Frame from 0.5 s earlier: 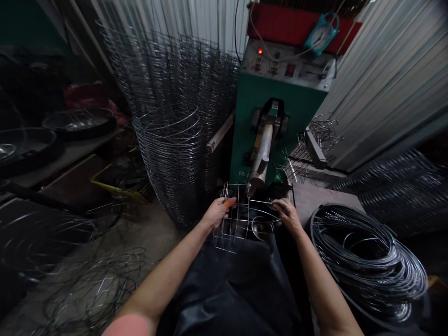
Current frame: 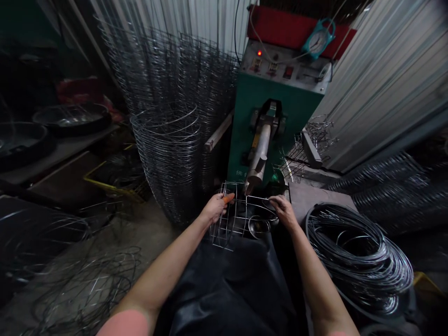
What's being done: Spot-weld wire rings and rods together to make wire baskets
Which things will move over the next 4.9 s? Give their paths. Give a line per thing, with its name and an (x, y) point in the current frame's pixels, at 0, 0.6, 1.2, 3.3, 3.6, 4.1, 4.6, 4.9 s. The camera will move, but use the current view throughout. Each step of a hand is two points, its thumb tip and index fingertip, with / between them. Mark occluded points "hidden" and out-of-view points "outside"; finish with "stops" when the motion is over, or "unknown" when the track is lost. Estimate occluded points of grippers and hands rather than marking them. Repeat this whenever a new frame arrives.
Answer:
wire basket with arched handle: (237, 215) (236, 215) (235, 211) (230, 247) (224, 241) (224, 240) (227, 239) (232, 223)
left hand: (237, 194)/(231, 199) (237, 195)/(232, 199) (236, 192)/(232, 196) (203, 295)/(207, 253) (212, 275)/(207, 253) (215, 275)/(208, 251) (219, 252)/(211, 233) (228, 235)/(219, 220)
right hand: (270, 200)/(267, 201) (253, 205)/(250, 204) (262, 206)/(261, 206) (298, 248)/(291, 247) (271, 243)/(267, 233) (264, 238)/(268, 235) (273, 224)/(271, 232) (266, 213)/(270, 213)

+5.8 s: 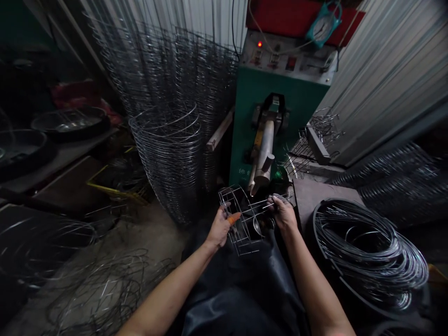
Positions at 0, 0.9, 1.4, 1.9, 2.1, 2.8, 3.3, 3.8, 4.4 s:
wire basket with arched handle: (242, 218) (245, 217) (243, 210) (244, 209) (243, 210) (231, 240) (219, 280) (232, 301) (238, 293)
left hand: (241, 212)/(231, 203) (244, 202)/(234, 198) (240, 201)/(230, 195) (240, 199)/(230, 195) (240, 197)/(229, 193) (217, 231)/(218, 218) (176, 247)/(185, 225) (234, 201)/(238, 191) (239, 209)/(247, 200)

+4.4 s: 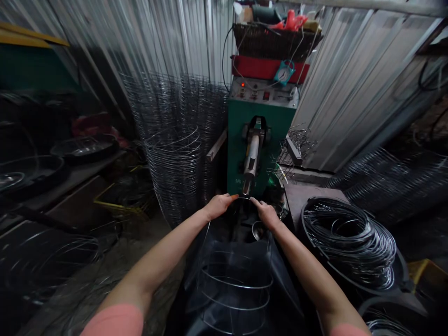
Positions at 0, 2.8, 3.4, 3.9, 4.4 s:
wire basket with arched handle: (236, 275) (229, 261) (223, 279) (228, 248) (227, 237)
left hand: (233, 203)/(239, 196) (193, 276)/(203, 273) (192, 287)/(192, 279) (221, 261)/(211, 248) (222, 246)/(213, 238)
right hand: (259, 207)/(250, 198) outside outside (268, 225)/(267, 230) (257, 213)/(256, 221)

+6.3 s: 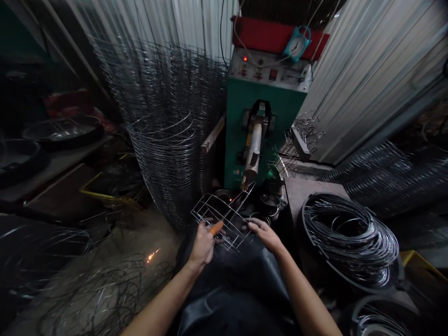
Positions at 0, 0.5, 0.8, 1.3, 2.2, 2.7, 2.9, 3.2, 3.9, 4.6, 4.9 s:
wire basket with arched handle: (223, 220) (224, 220) (222, 215) (220, 217) (221, 218) (218, 217) (215, 214) (225, 234) (240, 251) (229, 234) (225, 234)
left hand: (220, 226)/(211, 219) (217, 222)/(211, 215) (215, 221)/(209, 211) (214, 222)/(206, 214) (214, 213)/(206, 207) (212, 212)/(204, 206) (212, 210)/(204, 204) (212, 260)/(209, 221) (222, 298)/(224, 283) (220, 239)/(215, 233) (215, 245)/(211, 238)
right hand: (247, 220)/(243, 219) (242, 229)/(237, 225) (238, 229)/(232, 225) (238, 226)/(233, 223) (236, 223)/(231, 219) (234, 221)/(229, 219) (233, 221)/(228, 221) (245, 226)/(238, 226) (344, 268)/(340, 262) unknown

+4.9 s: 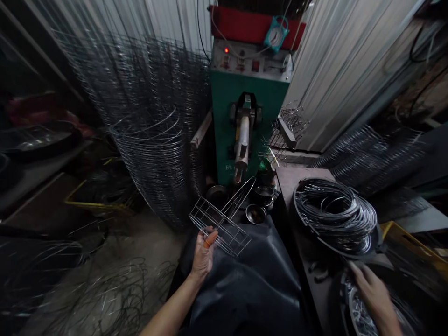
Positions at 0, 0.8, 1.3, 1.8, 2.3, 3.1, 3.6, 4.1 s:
wire basket with arched handle: (222, 224) (217, 240) (215, 244) (213, 239) (217, 225) (220, 222) (215, 218) (214, 213)
left hand: (214, 235)/(209, 230) (207, 253)/(205, 248) (238, 226)/(227, 207) (238, 210)/(231, 207) (238, 198)/(231, 195) (239, 190)/(233, 190) (234, 188)/(226, 188) (234, 187)/(227, 186)
right hand: (347, 261)/(341, 265) (243, 207)/(244, 215) (240, 209)/(242, 217) (240, 199)/(241, 207) (242, 188)/(242, 196) (244, 187)/(242, 191) (241, 220)/(239, 225) (239, 219)/(234, 226)

